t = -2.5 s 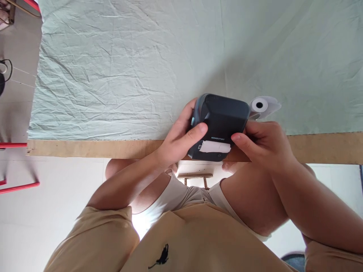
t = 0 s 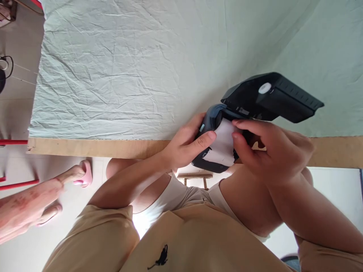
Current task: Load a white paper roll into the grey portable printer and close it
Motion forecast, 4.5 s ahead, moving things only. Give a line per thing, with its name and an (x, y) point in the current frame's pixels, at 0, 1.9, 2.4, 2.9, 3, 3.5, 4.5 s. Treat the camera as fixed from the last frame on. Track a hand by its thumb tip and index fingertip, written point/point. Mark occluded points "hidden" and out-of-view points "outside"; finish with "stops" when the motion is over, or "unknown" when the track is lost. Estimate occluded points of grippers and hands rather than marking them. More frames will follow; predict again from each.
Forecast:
thin white paper roll with wide core: (225, 139) (295, 106) (298, 106) stops
thick white paper roll with narrow core: (265, 114) (265, 114) (265, 114) (258, 121) (257, 122) (258, 120) hidden
left hand: (216, 135)/(219, 123) (207, 125)/(212, 113) (204, 126)/(208, 106) (207, 126)/(208, 105) stops
right hand: (236, 128)/(225, 129) (261, 112)/(291, 87) (257, 124)/(274, 100) (247, 129)/(245, 108) stops

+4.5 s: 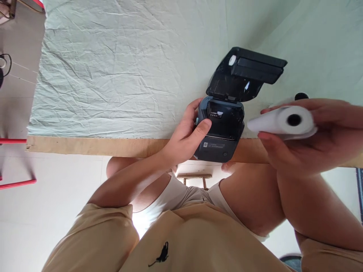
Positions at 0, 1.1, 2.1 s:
thick white paper roll with narrow core: hidden (224, 131) (220, 145)
left hand: (208, 122)/(208, 101) (212, 150)/(209, 100) (212, 146)/(208, 100)

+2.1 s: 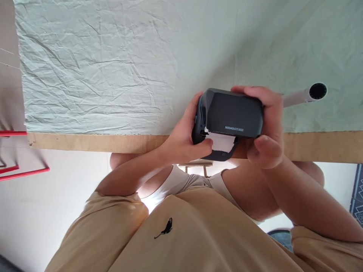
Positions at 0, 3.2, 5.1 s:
thin white paper roll with wide core: (305, 95) hidden (239, 131)
thick white paper roll with narrow core: (220, 142) (316, 107) (266, 99)
left hand: (212, 144)/(210, 92) (214, 105)/(211, 98) (212, 118)/(213, 101)
right hand: (252, 145)/(239, 90) (305, 112)/(270, 92) (226, 134)/(230, 130)

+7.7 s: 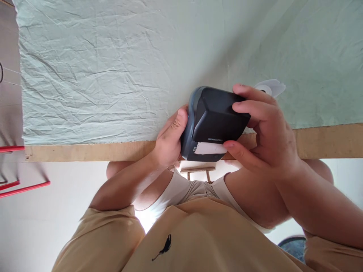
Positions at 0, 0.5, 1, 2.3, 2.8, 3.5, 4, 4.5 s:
thin white paper roll with wide core: (210, 149) (215, 137) (220, 124) hidden (312, 78) (309, 80) stops
thick white paper roll with narrow core: (265, 89) (265, 89) (265, 89) (265, 89) (265, 89) (259, 104) (264, 109) (262, 110)
right hand: (220, 140)/(224, 109) (232, 137)/(244, 122) (253, 123)/(259, 103) unknown

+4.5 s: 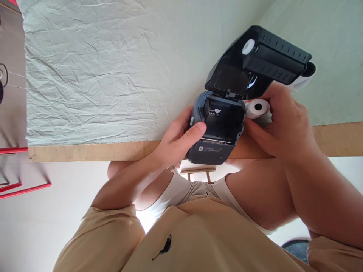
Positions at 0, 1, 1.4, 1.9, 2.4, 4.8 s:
thick white paper roll with narrow core: (256, 109) (244, 127) (231, 111) (226, 119) (216, 128) hidden
left hand: (210, 121)/(210, 119) (208, 125)/(209, 121) (208, 128)/(209, 121) (209, 128)/(207, 124) (201, 131)/(207, 104) unknown
right hand: (240, 119)/(241, 98) (225, 131)/(227, 119) (235, 108)/(229, 117) (229, 114)/(224, 124) (214, 140)/(214, 137) (211, 146)/(222, 99)

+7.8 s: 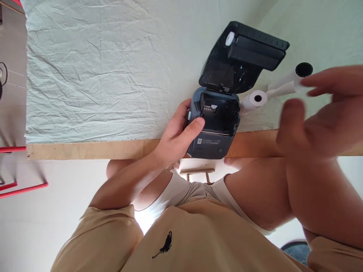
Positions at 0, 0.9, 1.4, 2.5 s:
thin white paper roll with wide core: (292, 80) (285, 79) (245, 118) (217, 123)
left hand: (209, 114)/(207, 103) (207, 116)/(205, 102) (207, 118)/(206, 104) (214, 138)/(206, 98)
right hand: (279, 106)/(287, 80) (257, 88)/(282, 54) (222, 119)/(233, 112) (233, 137)/(224, 132)

